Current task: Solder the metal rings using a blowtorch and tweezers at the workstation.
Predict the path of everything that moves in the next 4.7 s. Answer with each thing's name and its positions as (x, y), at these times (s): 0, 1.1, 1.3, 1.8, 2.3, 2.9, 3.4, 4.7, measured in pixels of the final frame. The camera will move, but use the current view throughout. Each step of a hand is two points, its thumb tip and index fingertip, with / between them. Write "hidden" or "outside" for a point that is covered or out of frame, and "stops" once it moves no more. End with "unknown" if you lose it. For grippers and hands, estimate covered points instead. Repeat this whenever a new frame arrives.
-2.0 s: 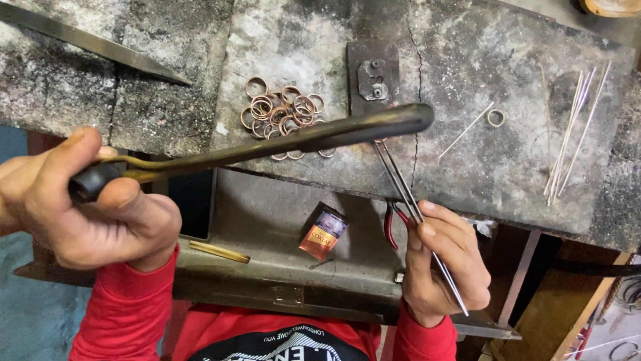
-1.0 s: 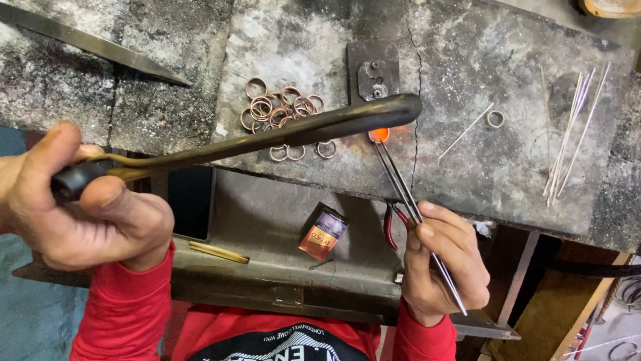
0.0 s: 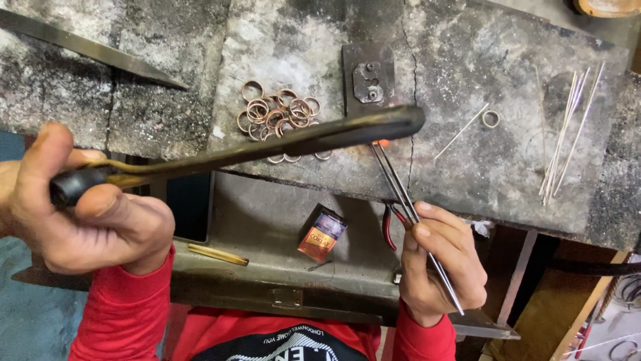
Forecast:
brass blowtorch: (238, 154) (236, 155) (245, 158) (248, 156) (216, 130) (189, 115) (205, 124) (250, 159)
long steel tweezers: (418, 227) (428, 232) (427, 233) (427, 233) (428, 239) (421, 239) (449, 213) (432, 230)
left hand: (86, 201)/(56, 133) (119, 186)/(79, 123) (137, 185)/(98, 128) (139, 185)/(100, 128) (81, 175)/(49, 117) (32, 175)/(8, 123) (50, 177)/(30, 123) (142, 185)/(107, 136)
right hand: (415, 230)/(421, 233) (425, 237)/(431, 232) (425, 236)/(431, 232) (423, 233)/(429, 231) (426, 248)/(435, 238) (414, 224)/(420, 214) (455, 219)/(458, 210) (431, 237)/(439, 232)

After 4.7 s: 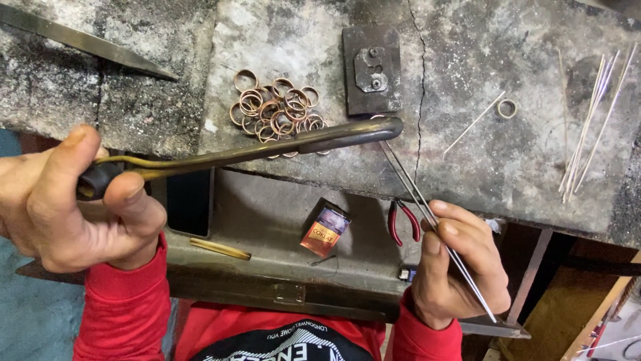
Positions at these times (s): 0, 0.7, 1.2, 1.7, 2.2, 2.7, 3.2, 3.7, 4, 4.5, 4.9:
brass blowtorch: (242, 154) (242, 152) (243, 152) (246, 147) (217, 151) (240, 156) (244, 156) (246, 157) (251, 161) (253, 159) (253, 155)
left hand: (123, 184)/(86, 131) (127, 181)/(88, 132) (131, 181)/(91, 133) (89, 195)/(56, 137) (57, 198)/(19, 145) (83, 195)/(51, 139) (129, 188)/(89, 140) (135, 189)/(90, 143) (140, 200)/(92, 151) (130, 194)/(89, 146) (100, 193)/(64, 137)

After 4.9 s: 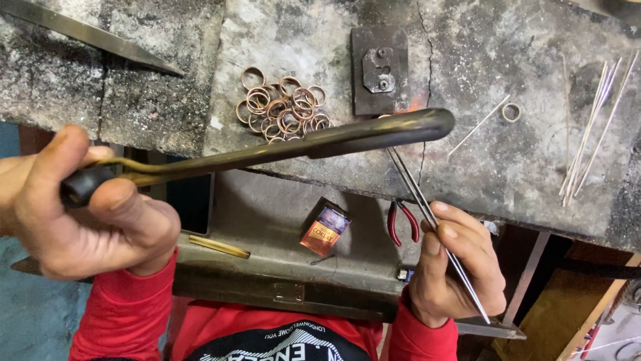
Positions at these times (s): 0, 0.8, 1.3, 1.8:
brass blowtorch: (258, 154) (239, 159) (237, 157) (229, 152)
left hand: (106, 190)/(70, 133) (83, 189)/(49, 133) (80, 189)/(49, 134) (64, 193)/(35, 139)

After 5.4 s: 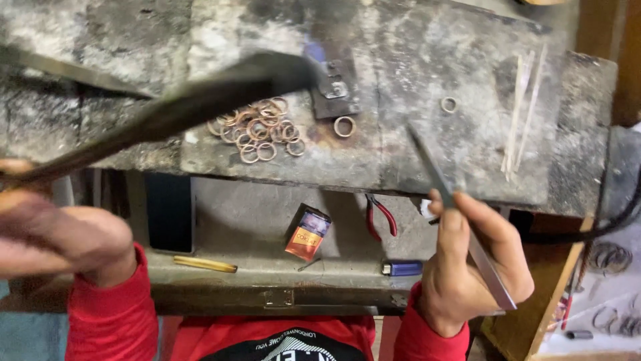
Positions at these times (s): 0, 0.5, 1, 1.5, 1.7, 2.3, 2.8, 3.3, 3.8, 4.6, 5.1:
brass blowtorch: hidden (211, 141) (216, 155) (218, 150) (217, 150) (218, 150) (215, 150) (216, 152) (217, 154) (185, 139) (185, 133)
long steel tweezers: (460, 217) (429, 211) (430, 208) (434, 199) (434, 196) (434, 195) (434, 194) (432, 192) (433, 190) (432, 222) (411, 203)
thin silver solder rod: hidden (355, 166) (337, 181) (354, 182) (353, 180) (355, 179) (355, 177) (351, 176) (349, 175) hidden hidden
right hand: (460, 205)/(469, 195) (433, 214)/(441, 206) (435, 209)/(438, 204) (441, 202)/(443, 197) (441, 197)/(441, 191) (442, 195)/(441, 188) (443, 193)/(441, 188) (439, 192)/(439, 184) (437, 191)/(438, 182) (431, 230)/(455, 206) (411, 204)/(421, 197)

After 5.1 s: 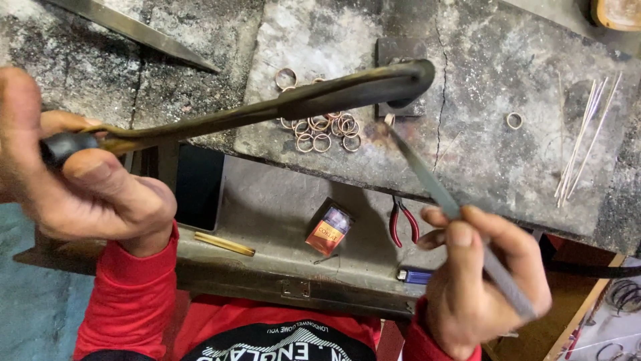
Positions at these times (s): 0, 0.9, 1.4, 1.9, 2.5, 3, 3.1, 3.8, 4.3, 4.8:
brass blowtorch: (238, 116) (262, 142) (270, 150) (265, 154) (260, 157) (261, 157) (260, 158) (260, 158) (230, 126) (236, 133)
long steel tweezers: (458, 218) (445, 228) (446, 226) (444, 232) (450, 232) (449, 230) (448, 231) (449, 232) (483, 244) (480, 250)
left hand: (81, 161)/(19, 88) (139, 166)/(97, 103) (145, 171)/(112, 127) (138, 174)/(96, 111) (124, 186)/(57, 118) (124, 184)/(60, 116) (121, 184)/(60, 117) (118, 185)/(57, 115) (103, 170)/(105, 138) (101, 166)/(53, 101)
right hand: (459, 219)/(469, 212) (443, 230)/(452, 227) (445, 232)/(455, 224) (442, 236)/(452, 231) (444, 235)/(455, 228) (445, 234)/(453, 229) (445, 235)/(453, 228) (444, 235)/(451, 229) (483, 247)/(500, 241) (481, 245)/(486, 235)

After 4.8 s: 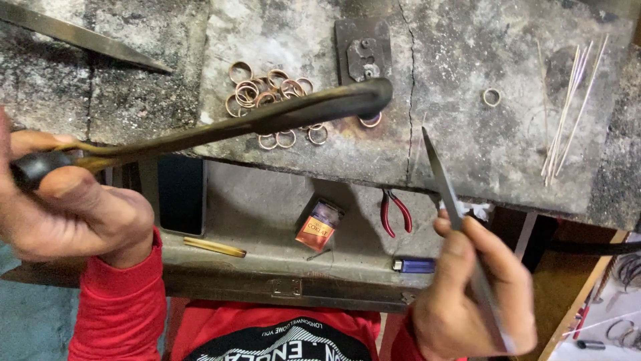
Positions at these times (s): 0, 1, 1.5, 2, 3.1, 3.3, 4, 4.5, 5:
brass blowtorch: (203, 134) (229, 140) (230, 143) (231, 146) (191, 123) (227, 147) (237, 147) (238, 149) (230, 149)
long steel tweezers: (467, 239) (466, 206) (465, 206) (466, 204) (486, 225) (462, 218) (433, 222) (435, 224) (450, 222)
thin silver solder rod: (424, 122) (387, 162) (385, 162) (384, 161) (426, 141) stops
left hand: (53, 180)/outside (80, 183)/(7, 106) (81, 183)/(9, 106) (77, 184)/(12, 108) (37, 178)/(61, 162) (78, 183)/(10, 111) (91, 186)/(16, 109) (93, 187)/(17, 112) (78, 188)/(19, 115)
right hand: (467, 233)/(473, 222) (476, 210)/(479, 209) (475, 209)/(478, 208) (473, 203)/(475, 205) (488, 230)/(499, 221) (463, 225)/(475, 201) (426, 219)/(435, 213) (428, 220)/(439, 215) (442, 222)/(459, 216)

